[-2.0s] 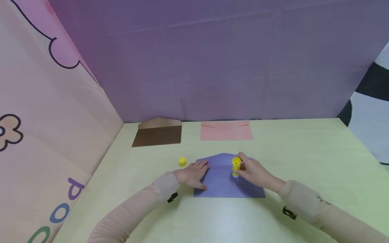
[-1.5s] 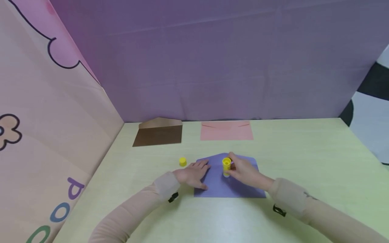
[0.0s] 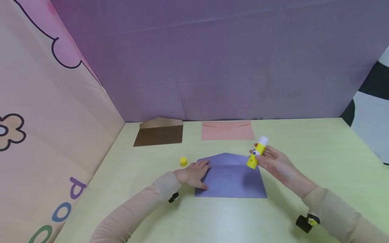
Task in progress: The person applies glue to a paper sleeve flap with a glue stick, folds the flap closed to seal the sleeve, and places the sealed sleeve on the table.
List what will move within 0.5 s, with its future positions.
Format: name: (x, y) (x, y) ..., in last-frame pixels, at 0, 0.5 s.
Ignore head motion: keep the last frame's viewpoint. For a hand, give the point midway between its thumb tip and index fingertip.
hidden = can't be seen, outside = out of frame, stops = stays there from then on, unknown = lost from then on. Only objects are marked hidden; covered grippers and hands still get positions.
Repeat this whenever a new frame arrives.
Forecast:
yellow glue stick: (257, 153) (271, 148)
right hand: (257, 150) (270, 146)

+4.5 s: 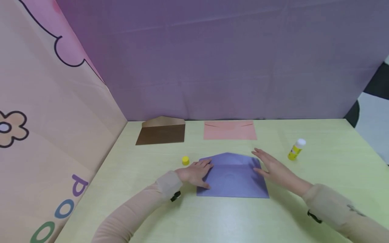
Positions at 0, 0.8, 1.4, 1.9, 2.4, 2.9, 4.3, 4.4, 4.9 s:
right hand: (255, 161) (249, 167) (249, 166) (248, 171) (248, 173) (249, 175) (223, 180) (222, 182) (225, 184)

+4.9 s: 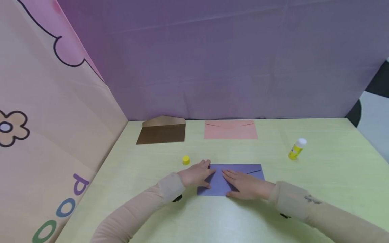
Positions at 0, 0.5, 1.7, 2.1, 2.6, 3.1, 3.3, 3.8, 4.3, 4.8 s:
right hand: (225, 184) (234, 184) (244, 180) (237, 182) (225, 182) (230, 183) (234, 183) (242, 180) (250, 176) (258, 176)

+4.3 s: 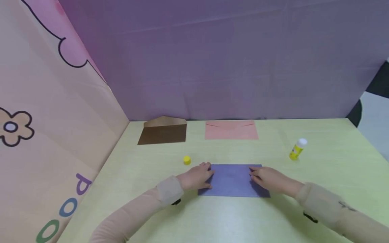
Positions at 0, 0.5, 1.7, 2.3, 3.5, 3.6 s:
purple paper envelope: (233, 180) (233, 180) (234, 179) (236, 168) (233, 141) (232, 141)
left hand: (214, 180) (212, 175) (202, 175) (204, 166) (206, 139) (206, 139)
right hand: (251, 176) (259, 176) (269, 176) (269, 167) (261, 140) (261, 140)

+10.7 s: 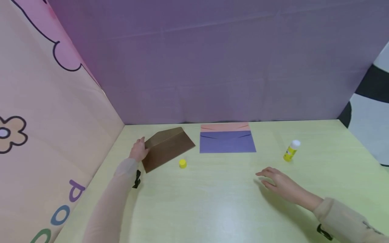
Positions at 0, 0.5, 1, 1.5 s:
brown paper envelope: (167, 147) (167, 147) (166, 146) (163, 140)
left hand: (147, 142) (146, 146) (145, 144) (141, 136)

